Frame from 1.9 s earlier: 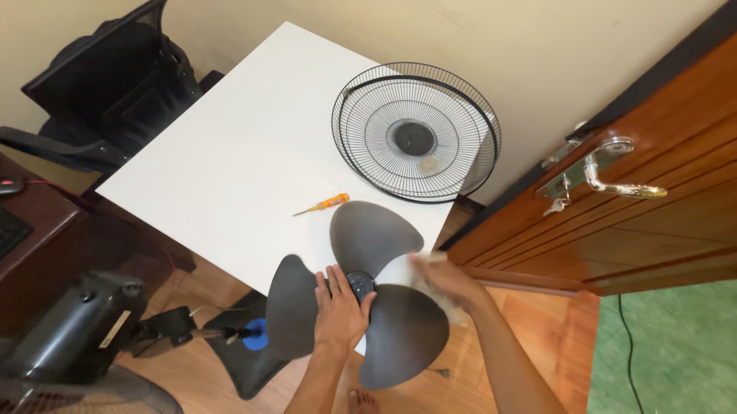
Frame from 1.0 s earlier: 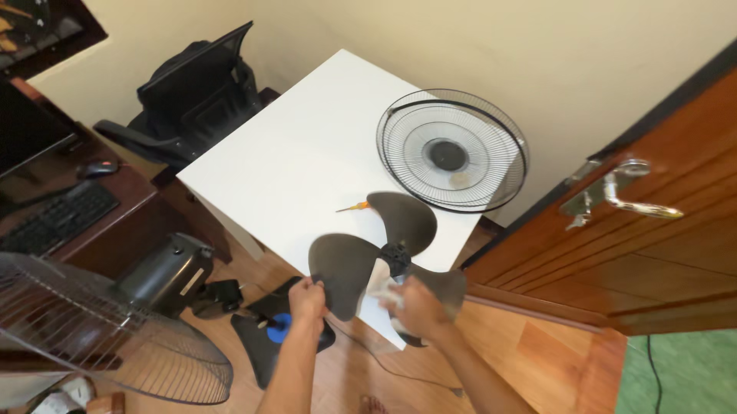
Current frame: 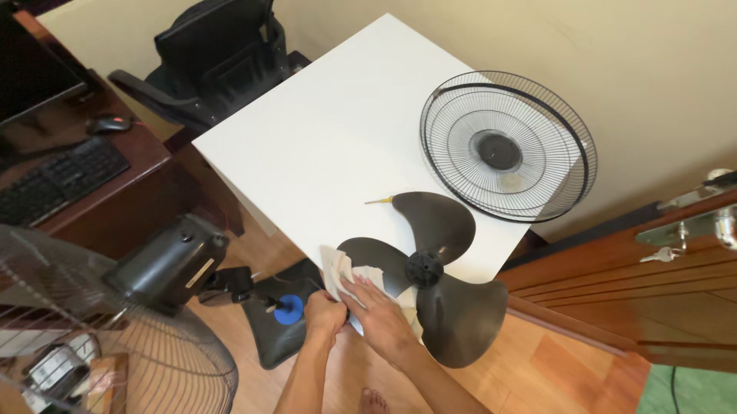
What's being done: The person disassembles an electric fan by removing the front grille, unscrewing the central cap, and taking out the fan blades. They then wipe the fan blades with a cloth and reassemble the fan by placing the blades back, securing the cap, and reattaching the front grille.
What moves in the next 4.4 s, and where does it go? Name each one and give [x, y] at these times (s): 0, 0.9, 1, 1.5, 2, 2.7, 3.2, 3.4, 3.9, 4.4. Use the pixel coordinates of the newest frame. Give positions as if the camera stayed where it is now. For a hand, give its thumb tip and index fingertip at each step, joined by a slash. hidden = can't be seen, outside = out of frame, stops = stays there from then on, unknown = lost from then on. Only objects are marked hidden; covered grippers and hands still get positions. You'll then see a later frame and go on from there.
dark three-blade fan propeller: [424, 269] [417, 271] [417, 268] [410, 259] [406, 255] [396, 252] [315, 144] [312, 161] [326, 168] [325, 146]
beige cleaning cloth: [360, 283] [424, 197] [401, 207] [436, 219] [471, 271] [488, 284] [366, 159] [323, 173] [383, 146] [405, 141]
left hand: [341, 302]/[339, 299] [422, 292]/[413, 250] [420, 291]/[417, 260] [422, 275]/[402, 239] [416, 272]/[393, 235] [406, 271]/[378, 234] [303, 162]/[304, 158] [291, 193]/[301, 190] [300, 217]/[289, 218] [357, 187]/[356, 177]
right hand: [362, 311]/[346, 289] [419, 221]/[413, 201] [399, 234]/[384, 224] [458, 259]/[452, 243] [455, 307]/[466, 274] [487, 279]/[482, 267] [366, 200]/[352, 176] [343, 205]/[324, 188] [388, 150]/[397, 142] [430, 183]/[431, 181]

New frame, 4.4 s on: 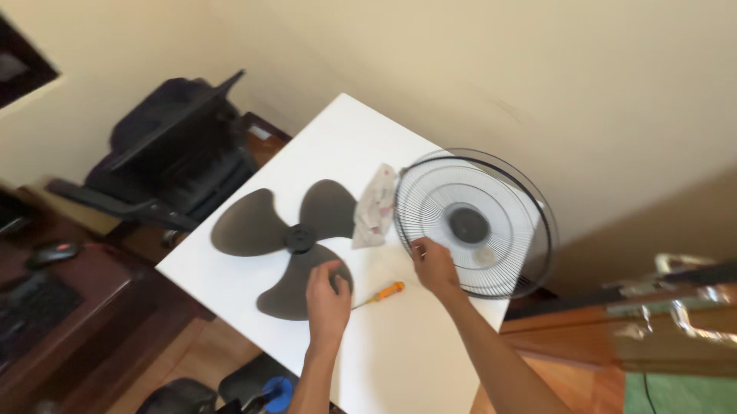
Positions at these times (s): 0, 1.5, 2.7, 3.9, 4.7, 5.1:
dark three-blade fan propeller: [299, 238] [298, 237] outside outside outside outside
round whitish blade cap: [484, 255] [412, 345] [398, 395] stops
left hand: [339, 278]/[337, 266] [299, 296]/[291, 297] outside outside outside outside
right hand: [416, 251]/[416, 246] [404, 343]/[413, 327] outside outside outside outside

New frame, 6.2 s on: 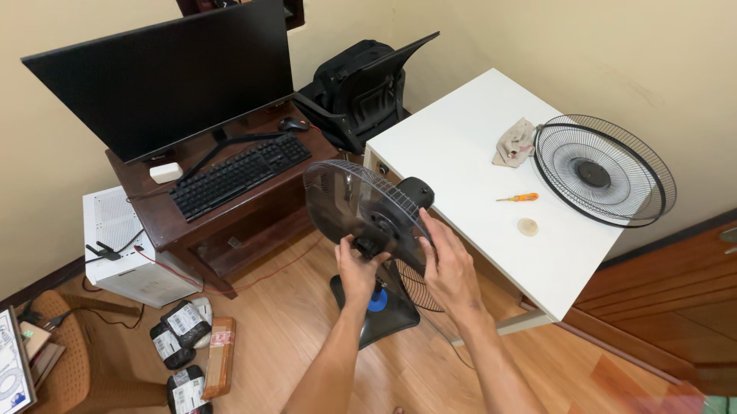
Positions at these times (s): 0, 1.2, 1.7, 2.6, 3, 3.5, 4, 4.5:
dark three-blade fan propeller: [368, 239] [380, 228] [383, 216] stops
round whitish blade cap: [527, 227] [527, 227] [516, 224] [508, 199] [396, 254] [385, 251] [398, 244] [402, 244]
left hand: [387, 253]/[358, 234] [391, 251]/[378, 231] [493, 274]/[505, 251] [476, 227]/[493, 214] [366, 206]/[384, 171] [371, 189]/[385, 164] [388, 189]/[401, 166] [389, 192]/[403, 176]
right hand: [424, 240]/[423, 208] [485, 235]/[482, 228] [511, 237]/[516, 220] [498, 203]/[519, 191] [396, 263]/[413, 253] [388, 256]/[390, 254] [399, 248]/[401, 250] [399, 244]/[407, 250]

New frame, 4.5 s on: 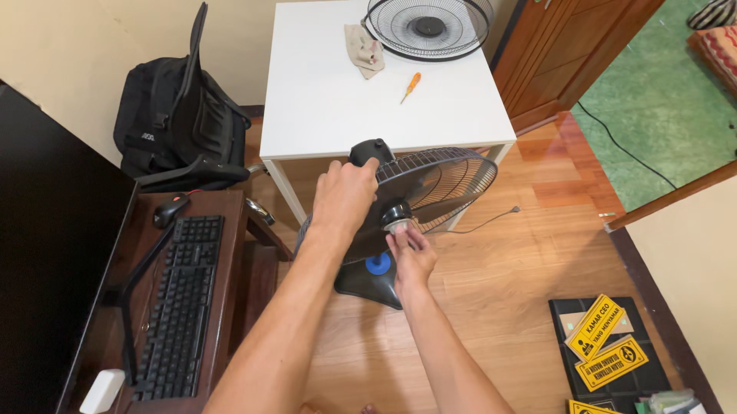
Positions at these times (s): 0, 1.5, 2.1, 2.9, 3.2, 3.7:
right hand: [399, 229]/[405, 227] [390, 226]/[405, 221] [423, 222]/[419, 224] [415, 235]/[407, 235] [406, 220]/[394, 225] [396, 218]/[391, 225]

